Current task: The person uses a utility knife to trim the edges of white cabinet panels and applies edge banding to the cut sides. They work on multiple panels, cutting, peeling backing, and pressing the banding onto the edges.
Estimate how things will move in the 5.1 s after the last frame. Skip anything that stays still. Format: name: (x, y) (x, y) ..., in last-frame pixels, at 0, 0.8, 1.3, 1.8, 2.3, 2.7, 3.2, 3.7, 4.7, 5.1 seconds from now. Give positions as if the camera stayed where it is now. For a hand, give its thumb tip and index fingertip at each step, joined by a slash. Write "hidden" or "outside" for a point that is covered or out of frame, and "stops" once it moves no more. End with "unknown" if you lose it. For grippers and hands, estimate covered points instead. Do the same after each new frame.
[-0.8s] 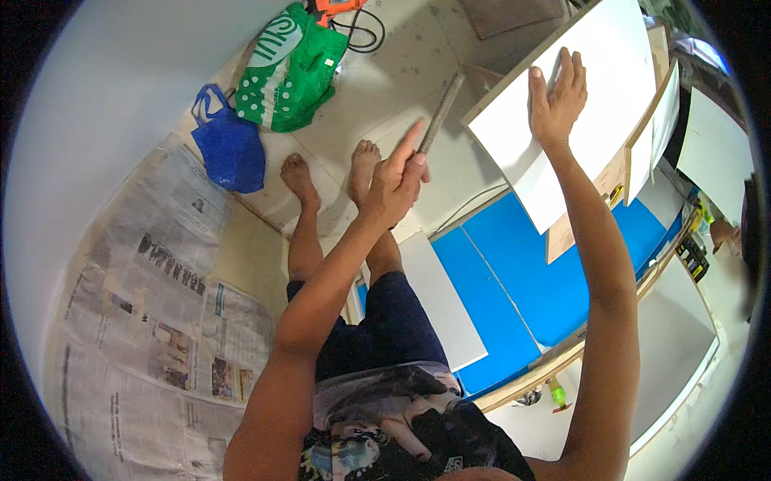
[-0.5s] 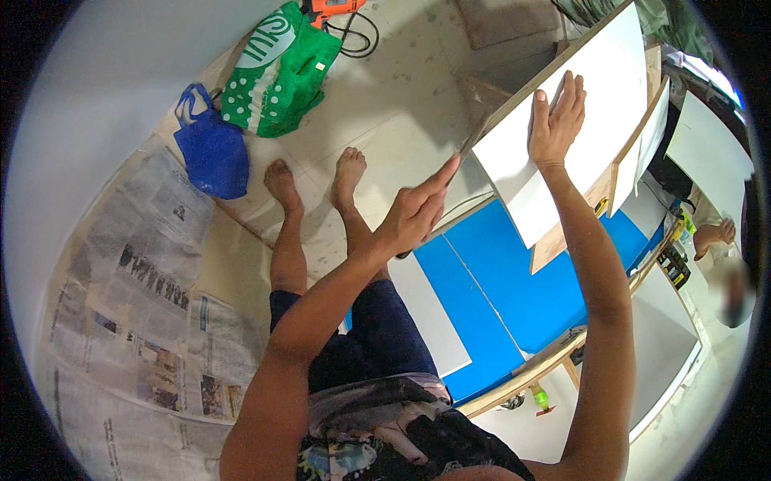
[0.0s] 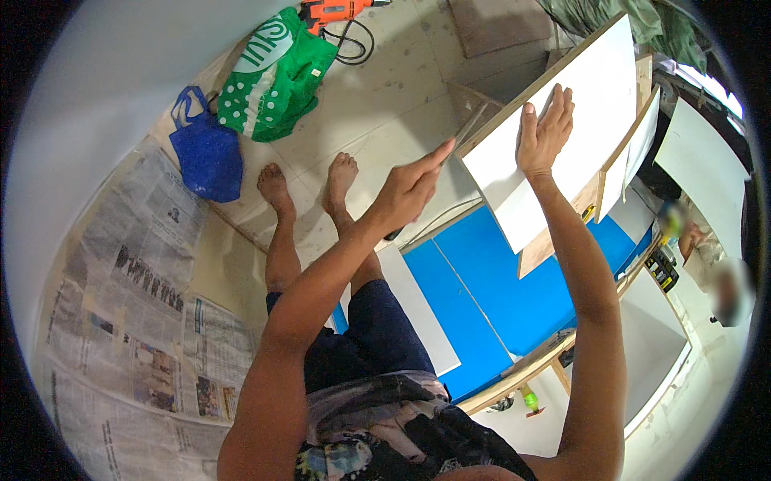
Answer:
metal file with black and yellow handle: (441, 162) (441, 182) (442, 164) (447, 163) (434, 162) (434, 182) (447, 166) (443, 173) (445, 157) (452, 190)
large white cabinet panel: (557, 127) (557, 130) (557, 131) (557, 131) (557, 130) (557, 129) (560, 130) (559, 130) (563, 129) (586, 128)
left hand: (434, 177)/(445, 145) (442, 185)/(456, 153) (441, 174)/(456, 143) (439, 169)/(455, 137) (435, 172)/(453, 145) (441, 179)/(458, 149) (438, 173)/(456, 145) (433, 177)/(450, 149) (443, 157)/(448, 131) (474, 183)/(456, 180)

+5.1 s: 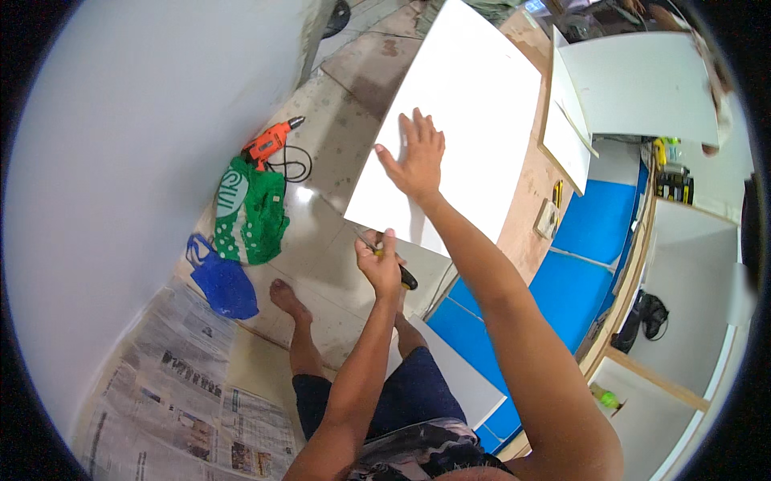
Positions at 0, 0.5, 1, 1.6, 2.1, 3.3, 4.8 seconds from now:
metal file with black and yellow handle: (375, 245) (329, 230) (445, 281) (440, 287) (440, 282) (445, 261) (412, 253)
large white cabinet panel: (452, 126) (436, 156) (432, 169) (435, 181) (435, 182) (431, 179) (429, 167)
left hand: (387, 231)/(376, 236) (349, 217)/(327, 216) (436, 301)/(449, 278) (433, 303)/(446, 281) (435, 295)/(444, 272) (436, 281)/(448, 257) (404, 267)/(414, 240)
right hand: (379, 148)/(405, 117) (447, 200)/(456, 171) (462, 179)/(460, 165) (481, 171)/(472, 158) (485, 171)/(476, 159) (482, 170)/(470, 154) (470, 172)/(472, 154)

